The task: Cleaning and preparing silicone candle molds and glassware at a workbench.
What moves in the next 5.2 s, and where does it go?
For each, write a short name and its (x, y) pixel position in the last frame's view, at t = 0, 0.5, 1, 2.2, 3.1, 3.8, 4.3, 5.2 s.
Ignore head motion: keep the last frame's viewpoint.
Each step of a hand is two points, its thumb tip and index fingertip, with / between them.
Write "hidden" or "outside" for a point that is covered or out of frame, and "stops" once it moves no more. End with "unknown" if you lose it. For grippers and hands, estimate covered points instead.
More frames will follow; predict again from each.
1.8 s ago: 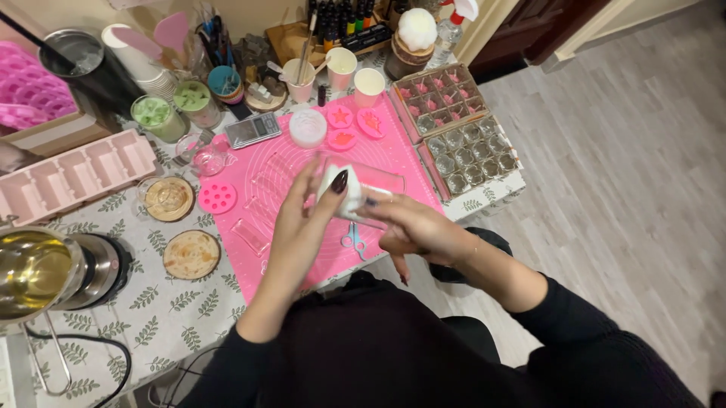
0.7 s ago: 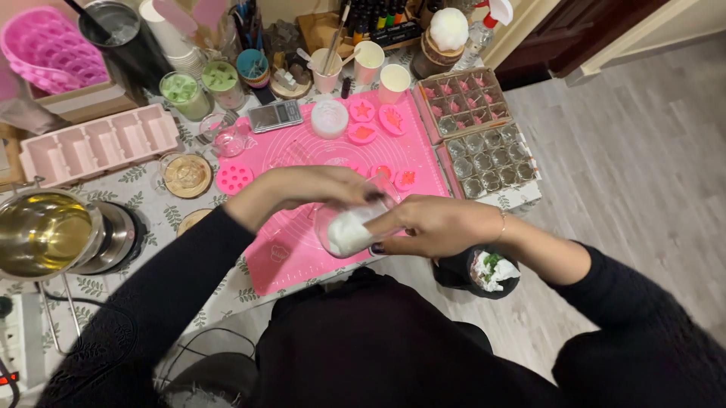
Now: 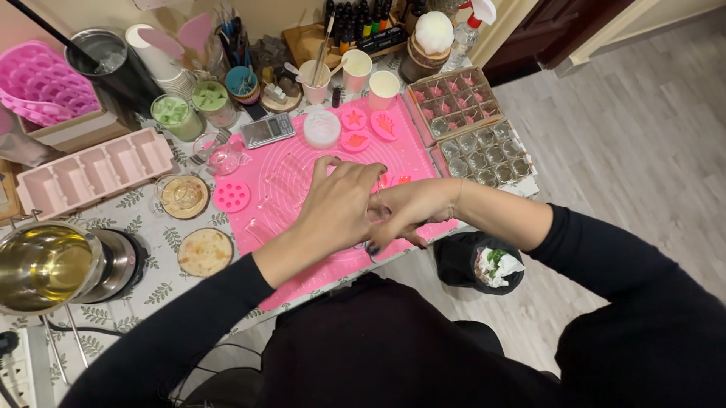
clear glass beaker: (365, 213) (329, 195) (422, 239) (523, 234) (499, 213) (500, 236) (505, 250) (533, 228)
crumpled white tissue: (352, 199) (357, 176) (460, 255) (545, 221) (545, 221) (527, 254) (500, 278) (548, 223)
left hand: (379, 226)/(380, 172) (349, 215)/(312, 166) (430, 266)/(431, 203) (525, 260)/(530, 209) (501, 230)/(502, 200) (499, 249)/(503, 221) (506, 265)/(508, 238) (539, 244)/(531, 211)
right hand: (377, 246)/(376, 236) (380, 186)/(368, 189) (480, 272)/(469, 263) (430, 302)/(425, 303) (452, 258)/(456, 261) (466, 290)/(470, 284) (443, 301)/(452, 291) (472, 274)/(477, 269)

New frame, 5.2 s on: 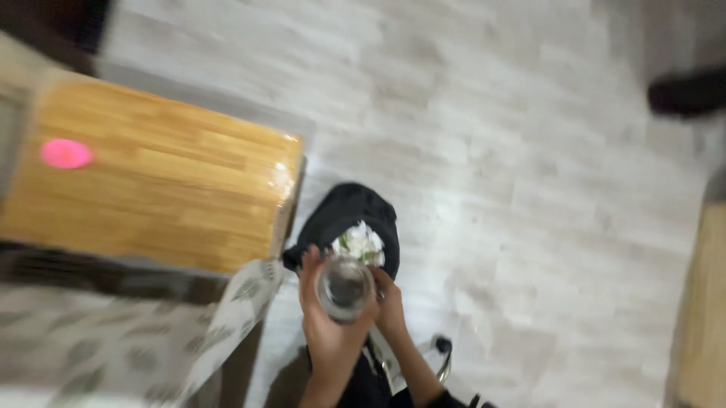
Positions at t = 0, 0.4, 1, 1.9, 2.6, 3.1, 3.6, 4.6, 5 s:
clear glass beaker: (344, 289) outside hidden hidden hidden outside hidden hidden hidden
left hand: (371, 296)/(322, 264) outside unknown
right hand: (367, 287)/(368, 267) outside/(141, 393) outside outside outside outside outside unknown

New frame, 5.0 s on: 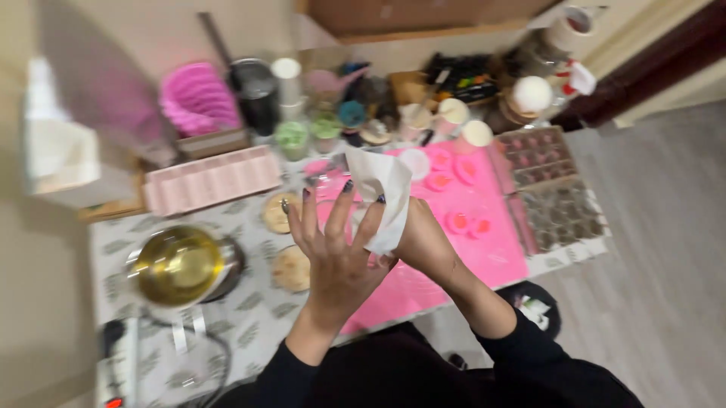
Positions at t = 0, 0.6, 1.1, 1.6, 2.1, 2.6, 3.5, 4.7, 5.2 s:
clear glass beaker: (361, 227) (528, 228) (504, 219) (521, 212) (503, 196) (482, 187) (497, 192) (444, 180) (383, 183)
white paper tissue: (381, 195) (541, 229) (503, 213) (510, 202) (476, 181) (494, 181) (492, 195) (446, 184) (386, 186)
left hand: (387, 244)/(375, 207) (555, 250)/(547, 196) (530, 243)/(547, 206) (540, 217)/(560, 188) (527, 207)/(542, 172) (506, 198)/(520, 182) (515, 207)/(497, 181) (463, 253)/(422, 217) (110, 192)/(59, 164)
right hand: (371, 232)/(370, 210) (551, 243)/(554, 228) (575, 183)/(514, 211) (554, 196)/(499, 215) (541, 167)/(504, 201) (578, 139)/(498, 180) (539, 195)/(501, 205) (469, 176)/(442, 168) (402, 179)/(377, 172)

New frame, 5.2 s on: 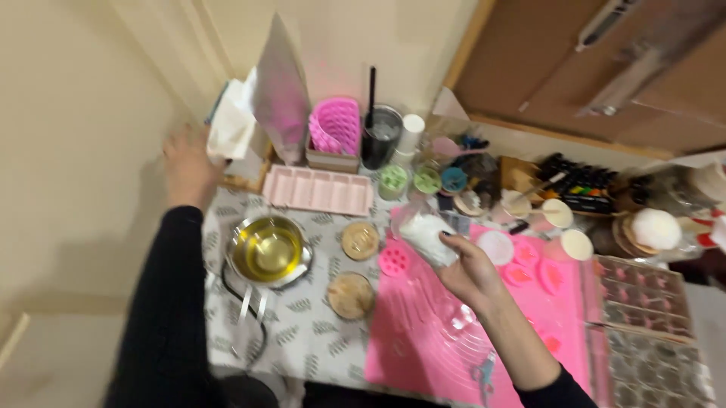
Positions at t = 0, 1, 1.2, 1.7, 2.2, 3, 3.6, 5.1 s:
clear glass beaker: (427, 233) (481, 291) (534, 317) (549, 327) (534, 311) (526, 306) (537, 302) (566, 343)
white paper tissue: (429, 237) (491, 305) (541, 330) hidden hidden hidden hidden (585, 355)
white paper tissue: (233, 117) (447, 247) (514, 267) (545, 309) (533, 293) (536, 305) (532, 288) (504, 387)
left hand: (224, 158)/(205, 127) (441, 266)/(459, 246) (510, 307)/(509, 273) (546, 321)/(544, 293) (527, 300)/(531, 290) (547, 306)/(541, 284) (552, 293)/(544, 274) (510, 315)/(537, 325)
right hand: (446, 236)/(426, 222) (487, 333)/(474, 309) (561, 330)/(531, 307) (568, 328)/(542, 314) (522, 324)/(513, 330) (564, 312)/(544, 300) (567, 316)/(528, 312) (621, 360)/(617, 392)

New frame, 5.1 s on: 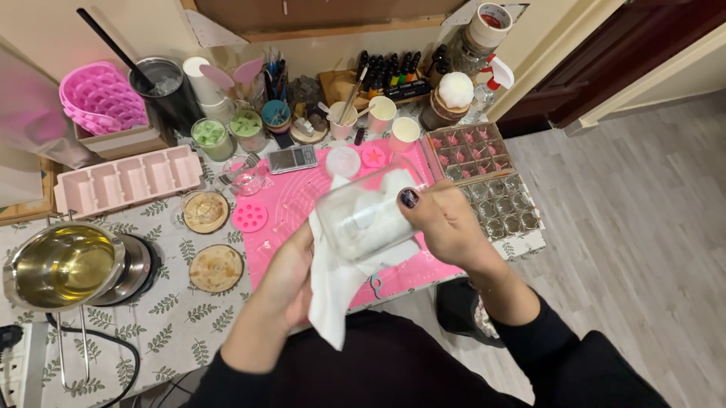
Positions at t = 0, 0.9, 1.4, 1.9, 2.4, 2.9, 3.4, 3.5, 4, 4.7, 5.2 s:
clear glass beaker: (369, 213) (358, 221) (358, 249) (322, 231) (302, 259) (306, 235) (306, 232) (304, 225) (305, 231) (331, 233) (261, 243)
white paper tissue: (380, 215) (367, 236) (355, 268) (310, 240) (311, 238) (313, 237) (311, 230) (319, 217) (312, 229) (329, 227) (269, 227)
white paper tissue: (337, 278) (322, 262) (318, 255) (299, 245) (276, 261) (259, 221) (256, 213) (256, 209) (264, 196) (289, 235) (133, 304)
left hand: (318, 213)/(354, 210) (293, 206)/(346, 196) (283, 241)/(324, 225) (291, 230)/(314, 222) (254, 236)/(292, 228) (268, 236)/(263, 211) (274, 233)/(261, 209) (272, 226)/(261, 202) (275, 219)/(269, 194) (299, 250)/(288, 209) (94, 306)/(102, 282)
right hand: (403, 205)/(413, 233) (387, 260)/(372, 250) (379, 301)/(356, 291) (332, 264)/(329, 260) (310, 291)/(306, 285) (307, 228)/(298, 225) (307, 236)/(288, 230) (305, 233)/(295, 225) (311, 245)/(291, 221) (336, 254)/(315, 241) (250, 248)/(262, 247)

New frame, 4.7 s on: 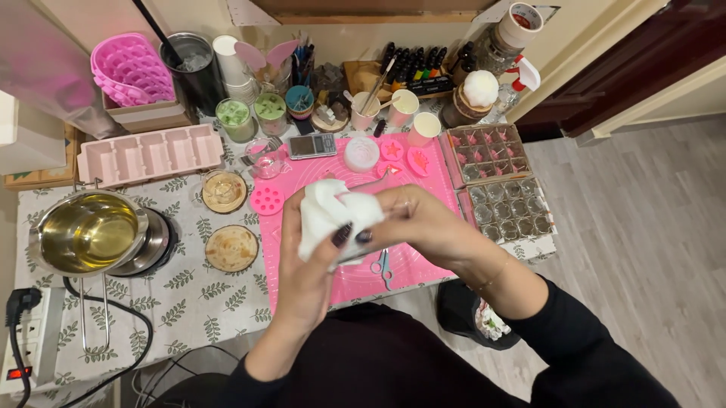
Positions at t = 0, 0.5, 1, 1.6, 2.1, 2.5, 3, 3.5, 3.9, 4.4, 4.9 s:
clear glass beaker: (363, 218) (286, 222) (231, 230) (234, 246) stops
white paper tissue: (363, 212) (296, 206) (221, 232) (227, 214) (316, 261) (395, 238) (443, 260) (423, 251) (398, 240) (363, 260) (363, 253)
white paper tissue: (324, 215) (162, 268) (36, 353) (130, 257) (299, 225) (339, 232) (380, 260) (417, 261) (375, 245) (352, 264) (357, 255)
left hand: (336, 230)/(324, 190) (127, 266)/(133, 244) outside (83, 249)/(113, 229) (298, 220)/(284, 196) (361, 231)/(342, 219) (387, 238)/(391, 239) (439, 264)/(425, 233) (392, 238)/(383, 234) (382, 271)/(372, 235) (356, 234)/(365, 245)
right hand: (368, 238)/(347, 224) (277, 225)/(288, 226) (229, 246)/(226, 239) (233, 231)/(232, 214) (322, 242)/(311, 219) (397, 237)/(387, 227) (443, 237)/(433, 243) (428, 241)/(419, 236) (408, 244)/(393, 239) (366, 256)/(352, 258) (395, 250)/(387, 245)

